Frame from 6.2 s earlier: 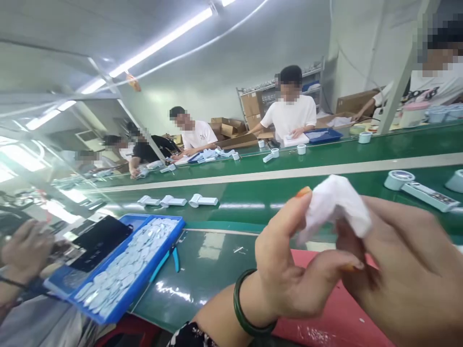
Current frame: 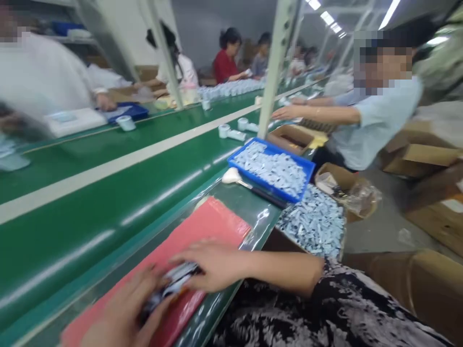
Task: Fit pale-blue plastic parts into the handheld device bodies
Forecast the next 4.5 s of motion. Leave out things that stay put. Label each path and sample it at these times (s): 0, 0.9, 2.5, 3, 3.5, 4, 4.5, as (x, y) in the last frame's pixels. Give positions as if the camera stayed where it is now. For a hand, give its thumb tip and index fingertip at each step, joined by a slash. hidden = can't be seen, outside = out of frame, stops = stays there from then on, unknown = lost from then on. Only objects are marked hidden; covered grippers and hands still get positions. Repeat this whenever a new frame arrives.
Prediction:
pale-blue handheld device body: (166, 289) (169, 290) (101, 198) stops
pale-blue handheld device body: hidden hidden hidden hidden outside (179, 280) (158, 298)
small pale-blue plastic insert: (181, 275) (175, 286) (100, 196) (110, 200) stops
small pale-blue plastic insert: hidden hidden (258, 168) (231, 182) (212, 234) (192, 248) (174, 279)
left hand: (171, 300)/(175, 281) (174, 292)/(174, 278) (87, 199)/(103, 195) unknown
right hand: (182, 290)/(170, 268) (195, 268)/(178, 261) (260, 173)/(255, 167) (237, 183)/(233, 182) (220, 231)/(217, 227) (205, 244)/(203, 244) (189, 269)/(187, 270)

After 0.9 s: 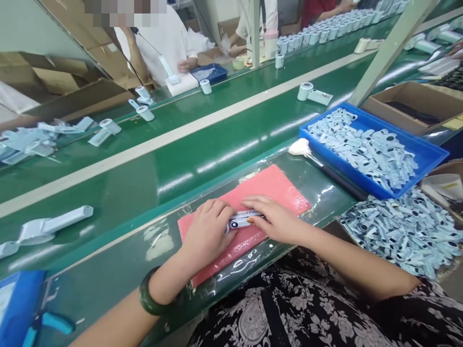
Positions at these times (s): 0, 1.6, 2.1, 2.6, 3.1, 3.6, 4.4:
pale-blue handheld device body: (239, 222) (198, 140) stops
pale-blue handheld device body: (55, 224) hidden hidden (95, 213) (244, 218) (234, 223) (247, 232)
small pale-blue plastic insert: (242, 221) (198, 139) (203, 143) stops
small pale-blue plastic insert: hidden (342, 140) (305, 150) (272, 195) (259, 199) (242, 216) (252, 227)
left hand: (235, 225)/(237, 216) (187, 141)/(194, 141) unknown
right hand: (252, 216)/(240, 205) (338, 148)/(331, 140) (306, 154)/(299, 153) (276, 196)/(273, 191) (265, 200)/(263, 200) (249, 215)/(247, 215) (256, 229)/(247, 215)

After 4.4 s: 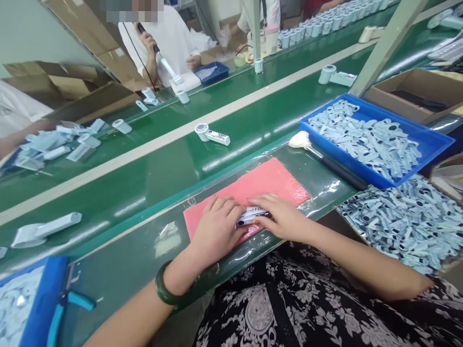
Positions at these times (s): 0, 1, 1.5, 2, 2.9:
pale-blue handheld device body: (246, 218) (194, 142) stops
pale-blue handheld device body: (46, 229) (46, 229) (123, 210) (202, 190) (223, 213)
small pale-blue plastic insert: (250, 214) (199, 144) stops
small pale-blue plastic insert: hidden hidden (264, 159) (271, 171) (230, 209)
left hand: (248, 222)/(247, 213) (121, 191)/(126, 179) unknown

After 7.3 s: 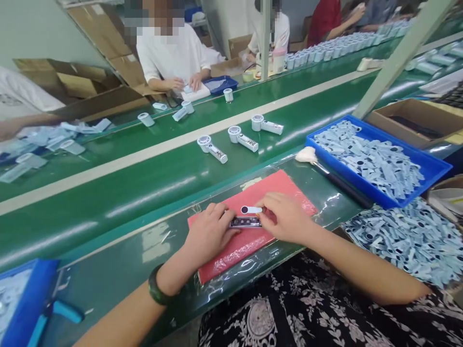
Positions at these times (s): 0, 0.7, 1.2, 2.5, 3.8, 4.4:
pale-blue handheld device body: (240, 223) (225, 226) (237, 240) (212, 144) stops
small pale-blue plastic insert: (251, 209) (233, 223) (243, 235) (215, 148) stops
left hand: (236, 227)/(232, 219) (237, 225)/(240, 224) (241, 239)/(245, 230) (242, 218)/(259, 211) (225, 201)/(226, 191) (229, 203)/(226, 200)
right hand: (261, 213)/(257, 213) (245, 221)/(247, 222) (246, 236)/(237, 226) (335, 158)/(333, 150) (230, 198)/(229, 200) (233, 202)/(232, 204)

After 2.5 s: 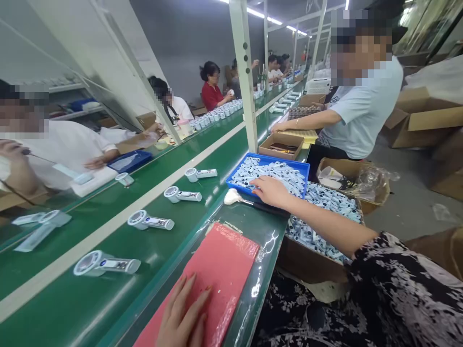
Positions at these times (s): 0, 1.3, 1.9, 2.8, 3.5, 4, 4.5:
small pale-blue plastic insert: hidden (161, 306) (169, 306) (169, 306) (174, 306) stops
left hand: (195, 318)/(211, 291) (156, 320)/(163, 295) (163, 317)/(165, 309) (158, 323)/(163, 310) (165, 322)/(168, 308) stops
right hand: (254, 191)/(251, 185) (169, 303)/(169, 306) (176, 303)/(176, 306) (182, 303)/(180, 307) (186, 301)/(184, 306) (182, 307)/(182, 308) (186, 301)/(185, 304)

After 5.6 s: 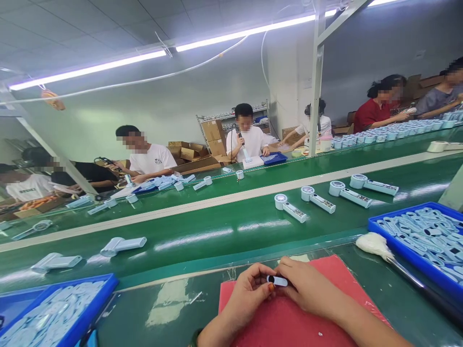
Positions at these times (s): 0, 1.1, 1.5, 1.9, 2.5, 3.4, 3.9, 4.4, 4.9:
right hand: (280, 286)/(278, 286) (282, 286)/(279, 287) (281, 286)/(279, 287) (281, 286)/(279, 287) (281, 287)/(279, 287) (281, 288)/(280, 288) (281, 287)/(281, 288) (281, 287)/(280, 288) (279, 285)/(271, 280)

